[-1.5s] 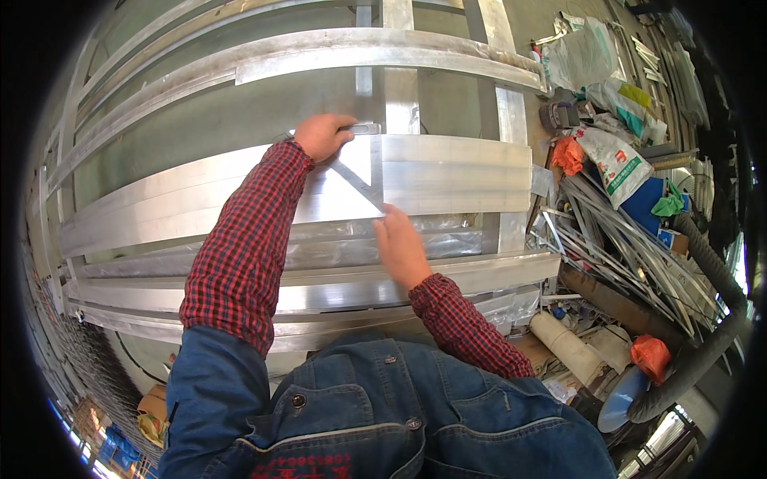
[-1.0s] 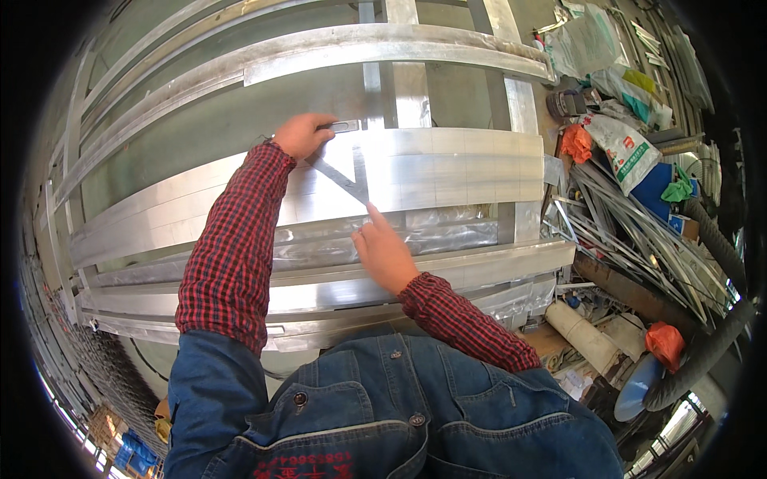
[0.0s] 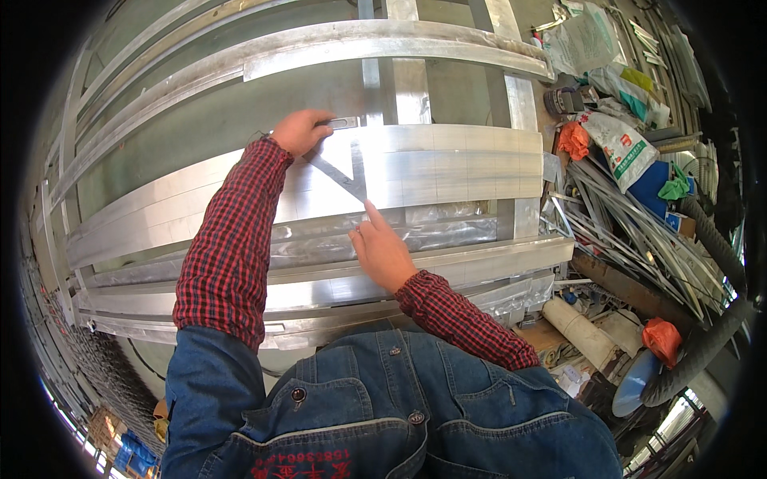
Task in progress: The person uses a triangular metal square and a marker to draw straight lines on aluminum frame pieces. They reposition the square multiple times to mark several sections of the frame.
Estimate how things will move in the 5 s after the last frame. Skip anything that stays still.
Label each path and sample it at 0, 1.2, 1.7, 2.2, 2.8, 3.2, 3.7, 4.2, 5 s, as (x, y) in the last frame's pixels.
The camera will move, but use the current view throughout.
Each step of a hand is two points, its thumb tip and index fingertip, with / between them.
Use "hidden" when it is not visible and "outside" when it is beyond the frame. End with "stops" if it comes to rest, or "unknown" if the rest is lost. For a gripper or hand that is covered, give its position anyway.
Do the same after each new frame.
triangular metal square: (340, 153) (341, 157) (342, 159) (342, 157) (335, 158) (299, 163) (307, 160) stops
left hand: (327, 131)/(330, 118) (330, 132)/(332, 120) (330, 132)/(333, 120) (330, 132)/(332, 120) (323, 131)/(325, 118) (287, 138)/(288, 125) (293, 135)/(295, 123) stops
right hand: (352, 236)/(364, 238) (383, 150)/(381, 138) (373, 147)/(368, 132) (376, 157)/(371, 143) (386, 218)/(390, 219) (331, 245)/(340, 243) (317, 244)/(329, 245) stops

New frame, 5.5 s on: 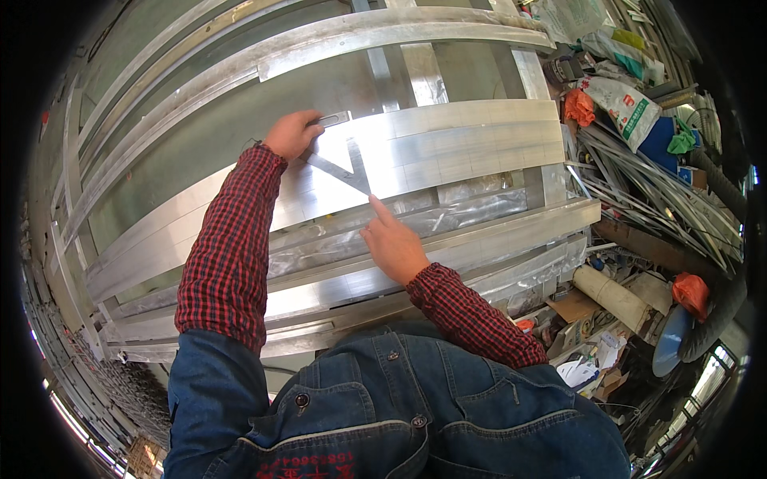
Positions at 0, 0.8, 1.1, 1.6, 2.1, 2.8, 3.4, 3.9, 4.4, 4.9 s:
triangular metal square: (338, 151) (339, 151) (340, 154) (342, 155) (343, 155) (343, 153) (306, 162) stops
thin red marker: hidden hidden (380, 149) (368, 125) (365, 128) (393, 191) hidden hidden hidden (359, 177)
left hand: (318, 129)/(319, 119) (319, 129)/(319, 119) (322, 130)/(322, 119) (325, 130)/(323, 120) (325, 130)/(323, 120) (327, 128)/(325, 118) (290, 140)/(291, 129) stops

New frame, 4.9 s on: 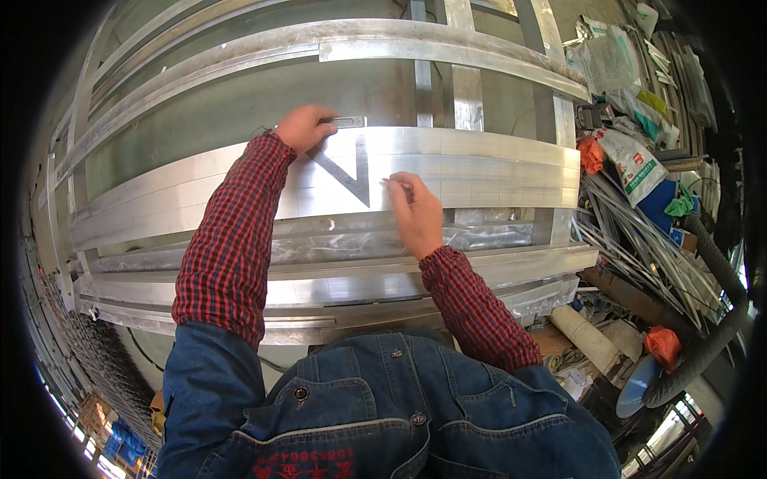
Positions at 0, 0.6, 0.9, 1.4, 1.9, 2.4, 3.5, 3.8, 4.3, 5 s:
triangular metal square: (344, 156) (344, 157) (345, 158) (344, 158) (344, 158) (314, 158) stops
thin red marker: (397, 183) (383, 152) (374, 141) (372, 139) hidden hidden hidden hidden hidden hidden
right hand: (394, 186)/(393, 179) (383, 167)/(383, 148) (375, 161)/(372, 140) (373, 158)/(368, 139) (380, 221)/(379, 214) (344, 246)/(352, 245) (315, 239)/(325, 241) (315, 240)/(325, 241) (317, 240)/(326, 239) (320, 238)/(329, 235)

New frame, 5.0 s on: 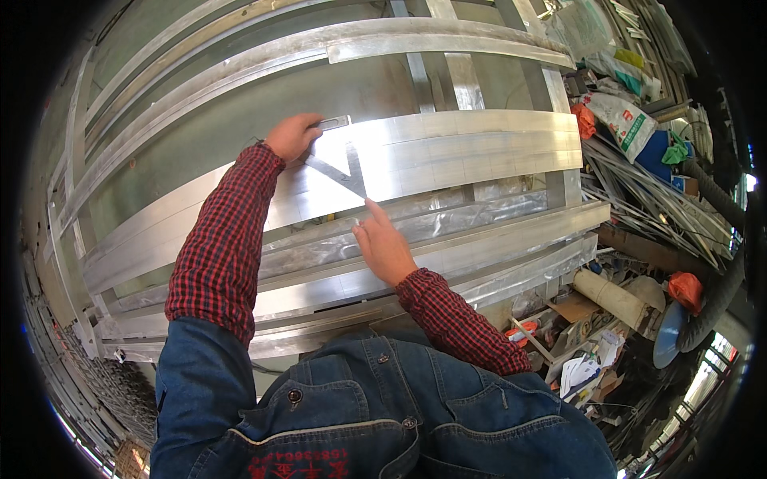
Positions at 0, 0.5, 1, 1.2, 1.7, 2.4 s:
right hand: (356, 231)/(363, 227) (359, 230)/(366, 227) (362, 226)/(369, 226) (361, 228)/(368, 226) (362, 233)/(369, 232) (382, 152)/(385, 146)

